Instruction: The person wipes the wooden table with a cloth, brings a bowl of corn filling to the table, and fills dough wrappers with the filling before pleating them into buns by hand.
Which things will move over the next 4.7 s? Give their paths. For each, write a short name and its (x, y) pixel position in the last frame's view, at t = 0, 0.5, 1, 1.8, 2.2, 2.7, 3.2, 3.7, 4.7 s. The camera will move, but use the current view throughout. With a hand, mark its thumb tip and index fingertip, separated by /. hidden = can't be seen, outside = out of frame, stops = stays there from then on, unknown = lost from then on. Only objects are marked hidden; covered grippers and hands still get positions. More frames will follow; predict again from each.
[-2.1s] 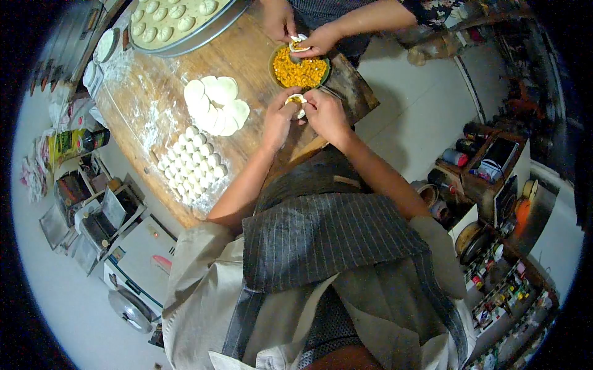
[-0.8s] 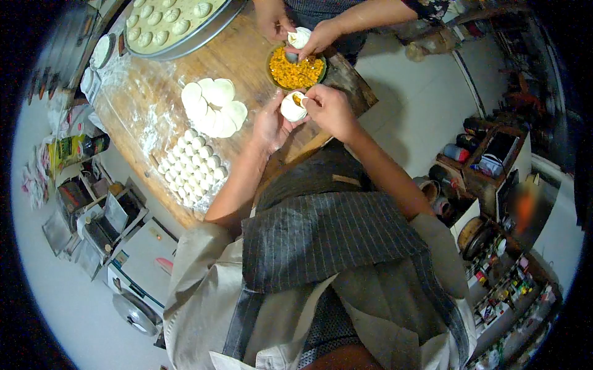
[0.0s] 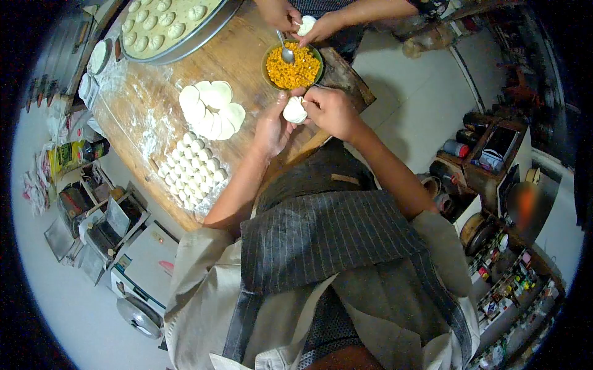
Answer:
white corn-filled bun: (295, 110) (293, 112) (290, 115) (286, 120) (281, 124) (280, 120) (280, 115) (279, 108) (292, 93)
left hand: (282, 92)/(303, 94) (289, 93)/(303, 103) (291, 93)/(302, 108) (280, 105)/(294, 112) (273, 108)/(290, 113) (271, 105)/(288, 110) (271, 99)/(288, 105) (268, 94)/(287, 98) (281, 78)/(297, 85)
right hand: (306, 103)/(306, 101) (305, 108)/(306, 103) (299, 116)/(299, 108) (289, 113)/(285, 105) (306, 85)/(308, 82) (299, 82)/(304, 81) (296, 84)/(302, 80) (299, 78)/(301, 77) (298, 91)/(301, 88)

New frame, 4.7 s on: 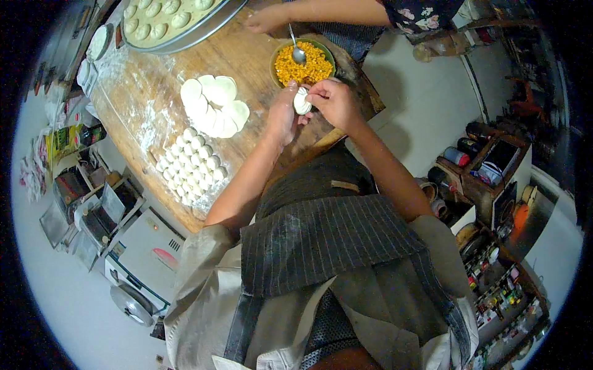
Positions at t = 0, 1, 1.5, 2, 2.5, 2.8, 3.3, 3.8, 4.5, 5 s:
white corn-filled bun: (302, 101) (250, 104) (203, 4) outside outside outside hidden hidden hidden hidden
dough wrapper / corn-filled bun: hidden hidden (189, 106) (189, 106) (189, 106) (197, 104) (198, 98) (180, 118) (254, 119) (284, 96)
left hand: (292, 84)/(308, 92) (226, 102)/(253, 94) (211, 130)/(231, 122) (202, 132)/(218, 124) (186, 118)/(186, 110) (198, 104)/(202, 97) (197, 108)/(202, 101) (164, 120)/(171, 106) (228, 115)/(249, 100) (268, 88)/(275, 94)
right hand: (309, 99)/(312, 96) (254, 119)/(241, 90) (205, 11)/outside outside (199, 31)/(198, 24) (300, 79)/(300, 72) (344, 103)/(354, 91) (324, 96)/(329, 87) (337, 86)/(335, 84) (340, 88)/(334, 90)

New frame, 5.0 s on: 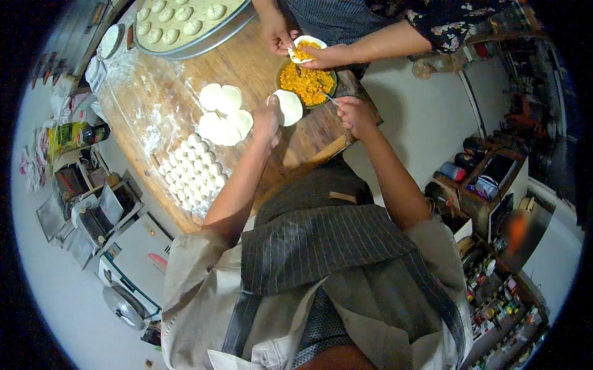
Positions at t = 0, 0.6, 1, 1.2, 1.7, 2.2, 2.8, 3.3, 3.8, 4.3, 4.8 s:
dough wrapper / corn-filled bun: (287, 107) (297, 97) (289, 104) (288, 105) (301, 95) (293, 96) (292, 100) (299, 108) (300, 110) (300, 112) (296, 114)
metal spoon: (329, 97) (307, 101) (327, 95) (323, 96) (313, 101) (297, 88) (311, 90) stops
left hand: (273, 99)/(279, 105) (283, 87)/(295, 86) (280, 95)/(287, 91) (280, 96)/(287, 92) (286, 84)/(297, 87) (278, 86)/(288, 82) (284, 94)/(290, 87) (300, 105)/(302, 95) (306, 111)/(306, 98) (306, 110)/(306, 99) (302, 107)/(306, 101)
right hand: (340, 102)/(334, 103) (332, 115)/(327, 109) (336, 105)/(335, 102) (332, 103)/(331, 102) (335, 109)/(332, 104) (326, 116)/(324, 106) (316, 101)/(313, 99) (312, 107)/(314, 112) (312, 104)/(317, 106) (311, 104)/(313, 102) (307, 104)/(310, 103)

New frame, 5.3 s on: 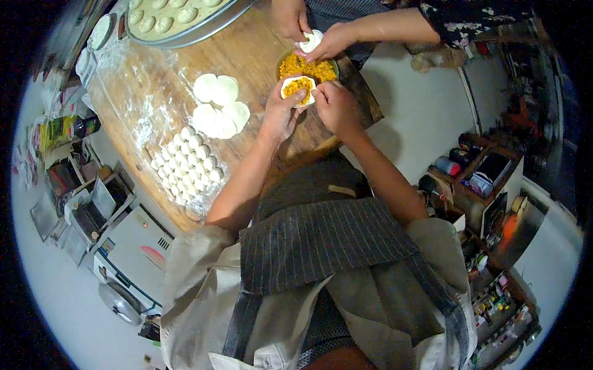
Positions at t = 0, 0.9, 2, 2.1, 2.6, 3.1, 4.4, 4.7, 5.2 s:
dough wrapper / corn-filled bun: (298, 91) (303, 97) (306, 93) (305, 94) (307, 98) stops
left hand: (303, 89)/(301, 76) (310, 95)/(311, 87) (310, 91)/(311, 82) (312, 93)/(311, 81) (310, 96)/(315, 85) stops

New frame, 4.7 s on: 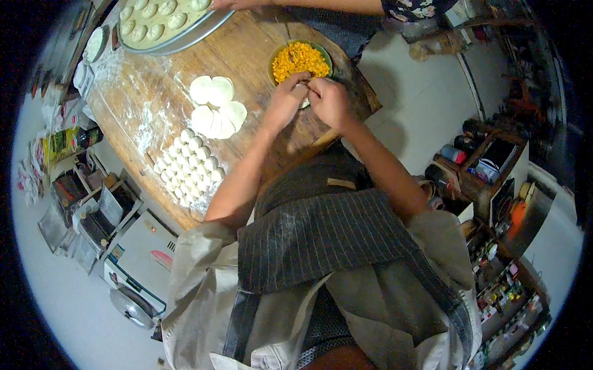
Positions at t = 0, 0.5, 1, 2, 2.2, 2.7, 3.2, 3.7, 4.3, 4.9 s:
dough wrapper / corn-filled bun: (304, 95) (300, 93) (299, 90) (298, 97) (295, 95) (297, 109) (290, 117) (288, 121) (285, 125) (284, 104)
left hand: (299, 83)/(307, 81) (292, 75)/(310, 79) (287, 69)/(310, 74) (293, 76)/(308, 84) (288, 75)/(304, 82) (291, 91)/(303, 99) (282, 103)/(298, 108) unknown
right hand: (309, 90)/(311, 86) (308, 90)/(311, 86) (309, 88)/(313, 86) (306, 93)/(306, 89) (302, 97)/(299, 91) (303, 105)/(305, 99) (310, 83)/(310, 80) (317, 89)/(318, 88) (312, 86)/(311, 82) (313, 82)/(316, 81)

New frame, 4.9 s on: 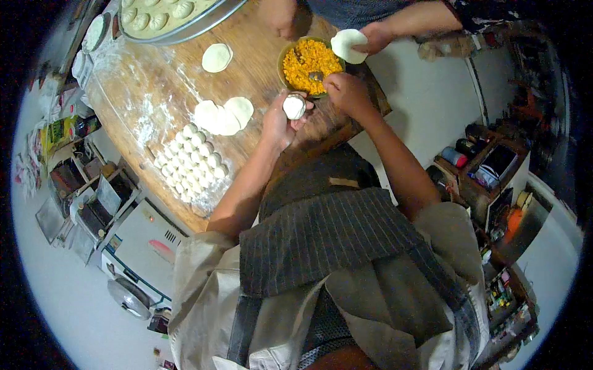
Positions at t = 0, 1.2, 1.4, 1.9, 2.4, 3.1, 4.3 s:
dough wrapper / corn-filled bun: (295, 106) (287, 92) (272, 96) (200, 21) outside hidden hidden
round dough wrapper: (207, 114) (207, 114) (207, 114) (207, 114) (207, 114) (203, 110) (239, 118)
metal spoon: (317, 77) (317, 77) (317, 77) (317, 77) hidden hidden (341, 78)
left hand: (284, 90)/(304, 95) (272, 75)/(296, 78) (254, 80)/(275, 77) (199, 105)/(220, 93) (191, 134)/(204, 124) (202, 126)/(202, 112) (220, 122)/(229, 107)
right hand: (326, 85)/(328, 83) (294, 111)/(295, 67) (275, 113)/(260, 77) (203, 32)/(194, 10) outside (255, 77)/(255, 72) (348, 91)/(349, 91)

